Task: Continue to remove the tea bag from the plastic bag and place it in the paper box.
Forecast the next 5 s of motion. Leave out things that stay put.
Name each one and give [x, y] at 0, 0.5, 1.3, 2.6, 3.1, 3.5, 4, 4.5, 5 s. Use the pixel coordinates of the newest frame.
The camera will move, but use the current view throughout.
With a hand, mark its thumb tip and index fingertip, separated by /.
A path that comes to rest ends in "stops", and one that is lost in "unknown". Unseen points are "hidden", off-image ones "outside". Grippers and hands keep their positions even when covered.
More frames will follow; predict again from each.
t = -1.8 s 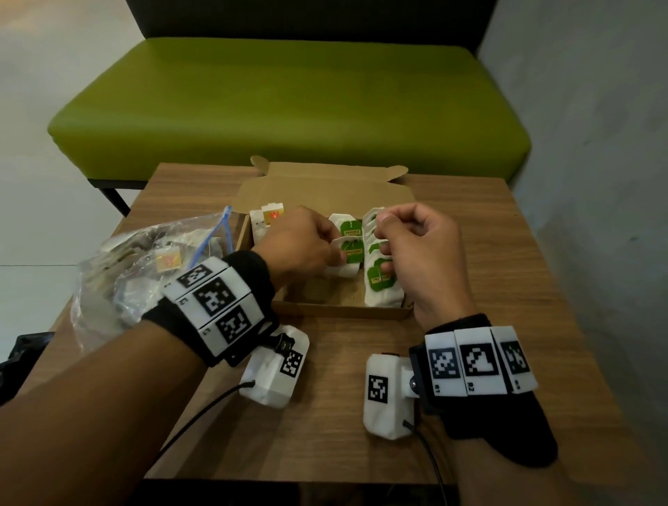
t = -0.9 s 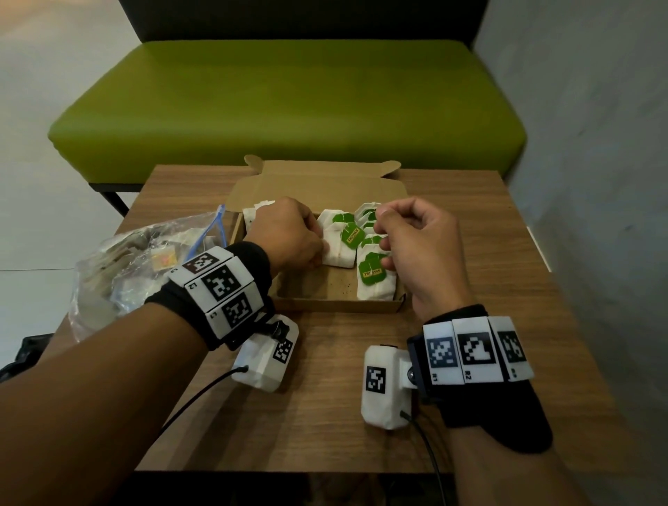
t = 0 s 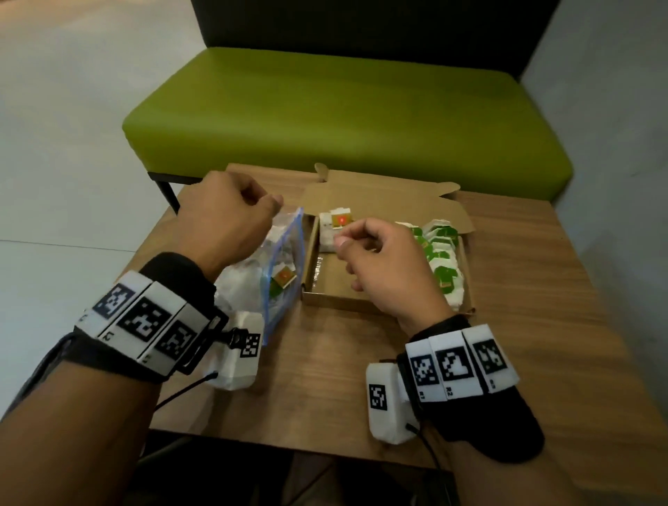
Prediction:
clear zip plastic bag: [261, 273] [224, 273] [203, 282] [212, 249] [238, 253] [248, 237] stops
green-tagged tea bag: hidden hidden hidden hidden hidden [324, 210] [372, 225] [350, 227] [335, 205]
green-tagged tea bag: hidden hidden hidden hidden [303, 196] [349, 183] [421, 220] [448, 253] [458, 250]
left hand: [280, 187]/[269, 206] [216, 241]/[197, 233] [188, 284]/[204, 267] [199, 253]/[205, 231] [205, 250]/[200, 235] [309, 176]/[319, 172] [394, 230]/[381, 239] [359, 241]/[339, 182] [331, 188]/[349, 202]
right hand: [336, 235]/[332, 239] [268, 278]/[265, 279] [241, 317]/[227, 283] [253, 244]/[253, 243] [302, 198]/[307, 197] [357, 180]/[344, 176] [432, 174]/[403, 195] [429, 214]/[446, 209] [437, 205]/[450, 196]

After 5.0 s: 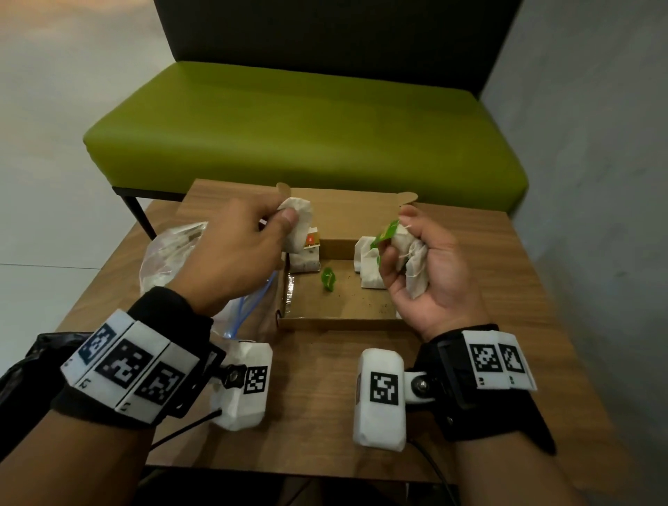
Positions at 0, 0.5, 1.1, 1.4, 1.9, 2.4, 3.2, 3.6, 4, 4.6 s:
green-tagged tea bag: [295, 222] [331, 227] [326, 214] [343, 222] [326, 211] [350, 245] [353, 249] [358, 260] [355, 259] [339, 236]
green-tagged tea bag: [414, 263] [361, 284] [356, 299] [352, 298] [364, 303] [375, 286] [379, 277] [378, 268] [377, 278] [366, 279]
left hand: [291, 205]/[309, 219] [320, 205]/[342, 214] [308, 190]/[327, 201] [324, 194]/[339, 209] [304, 190]/[314, 197] [337, 222]/[352, 232] [343, 232]/[353, 246] [346, 242]/[350, 265] [342, 248]/[354, 271] [337, 220]/[335, 249]
right hand: [394, 220]/[404, 212] [336, 239]/[328, 218] [322, 250]/[319, 251] [321, 251]/[318, 223] [331, 251]/[325, 257] [347, 240]/[342, 232] [356, 235]/[354, 221] [365, 228]/[361, 214] [360, 223]/[352, 215] [356, 226]/[344, 220]

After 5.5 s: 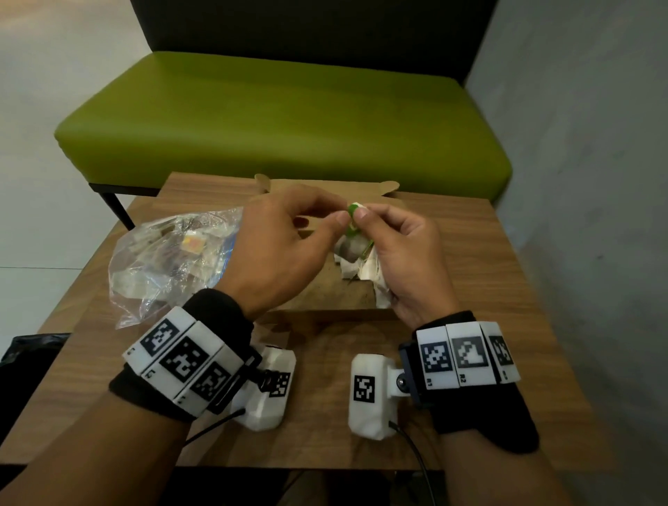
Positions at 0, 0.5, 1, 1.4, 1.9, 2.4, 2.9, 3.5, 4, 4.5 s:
green-tagged tea bag: [354, 235] [370, 269] [371, 265] [367, 273] stops
green-tagged tea bag: hidden hidden hidden hidden [405, 262] [393, 258] [386, 247] [356, 209] [354, 220] [351, 206]
green-tagged tea bag: [373, 273] [410, 274] [410, 281] [404, 277] [409, 282] [412, 275] [405, 273] [416, 285] [398, 291] [389, 298]
left hand: [345, 208]/[350, 203] [366, 262]/[359, 259] [351, 253]/[346, 255] [363, 229]/[344, 231] [412, 250]/[393, 251] [377, 229]/[377, 233] [382, 246]/[374, 223] [339, 200]/[353, 183] [342, 193]/[359, 184] [349, 191]/[350, 202]
right hand: [352, 212]/[346, 213] [406, 213]/[393, 228] [403, 230]/[395, 237] [413, 218]/[392, 234] [421, 208]/[392, 231] [408, 205]/[389, 224] [387, 240]/[395, 217] [391, 215]/[381, 225] [366, 232]/[364, 232] [346, 249]/[350, 208]

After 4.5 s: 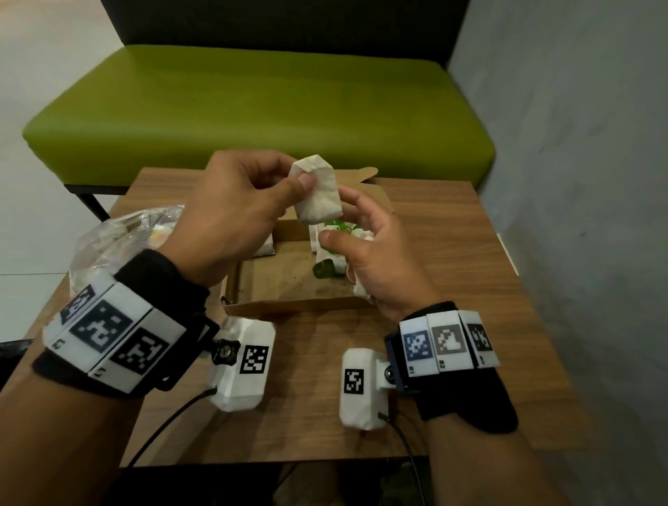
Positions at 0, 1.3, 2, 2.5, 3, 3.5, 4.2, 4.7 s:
green-tagged tea bag: [316, 190] [327, 212] [312, 220] [311, 227] [321, 248] [311, 223] [313, 218] [326, 218]
green-tagged tea bag: [361, 284] [369, 273] [381, 269] [373, 260] [365, 263] [362, 269] [365, 277] [368, 277]
left hand: [312, 174]/[314, 185] [345, 228]/[339, 213] [325, 218]/[319, 230] [326, 208]/[322, 237] [341, 223]/[327, 260] [320, 203]/[328, 223] [322, 201]/[312, 205] [303, 186]/[314, 197]
right hand: [314, 235]/[318, 192] [328, 208]/[330, 217] [338, 211]/[343, 205] [330, 204]/[339, 194] [331, 203]/[340, 198] [332, 210]/[323, 204] [331, 213]/[320, 219] [329, 211]/[320, 212]

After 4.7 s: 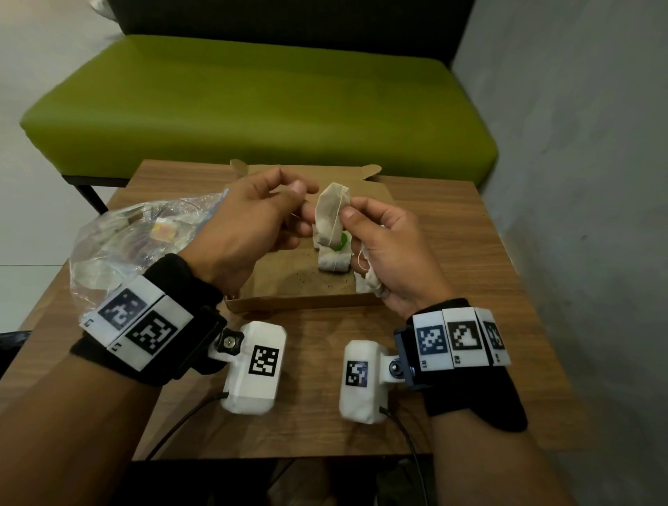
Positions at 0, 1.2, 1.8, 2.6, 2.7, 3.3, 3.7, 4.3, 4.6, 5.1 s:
green-tagged tea bag: [332, 215] [340, 271] [340, 262] [334, 262] stops
green-tagged tea bag: hidden hidden hidden [359, 235] [360, 236] [345, 183] [339, 207] [336, 184] [330, 191] [327, 188]
green-tagged tea bag: [372, 274] [382, 274] [380, 268] [391, 237] [394, 233] [381, 229] [365, 244] hidden hidden hidden
left hand: [309, 181]/[320, 193] [340, 250]/[334, 253] [335, 235]/[325, 240] [343, 235]/[344, 203] [342, 233]/[348, 207] [323, 190]/[332, 182] [348, 208]/[342, 198] [324, 158]/[337, 167] [328, 157]/[314, 149] [327, 169]/[328, 177]
right hand: [334, 208]/[325, 209] [372, 209]/[358, 227] [378, 204]/[360, 226] [377, 196]/[367, 207] [376, 195]/[367, 201] [363, 183]/[349, 186] [345, 195]/[342, 205] [332, 205]/[328, 187] [337, 197]/[333, 199] [308, 225]/[309, 192]

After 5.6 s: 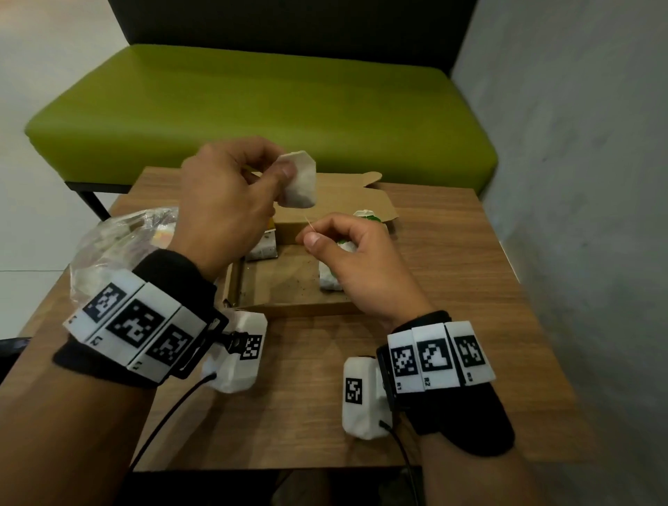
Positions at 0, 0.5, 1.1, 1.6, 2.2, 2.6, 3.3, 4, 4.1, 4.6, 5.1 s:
green-tagged tea bag: [297, 179] [332, 194] [329, 224] [319, 230] [324, 216] [340, 211] [333, 282] [338, 277] stops
green-tagged tea bag: hidden hidden hidden [374, 245] [372, 248] [367, 248] [386, 250] [368, 237] [366, 234] [344, 212] [351, 222]
left hand: [292, 154]/[293, 162] [320, 193]/[331, 210] [332, 213]/[329, 239] [325, 215]/[321, 247] [333, 201]/[332, 212] [347, 192]/[338, 199] [346, 263]/[342, 268] [349, 210]/[344, 216] [357, 206]/[358, 207] [324, 197]/[327, 190] [334, 197]/[344, 193]
right hand: [309, 234]/[297, 240] [320, 219]/[309, 223] [346, 205]/[343, 206] [356, 215]/[351, 199] [344, 218]/[342, 212] [343, 207]/[341, 207] [384, 240]/[370, 215] [357, 234]/[370, 213] [351, 232]/[362, 212] [344, 226]/[339, 222] [355, 222]/[356, 231]

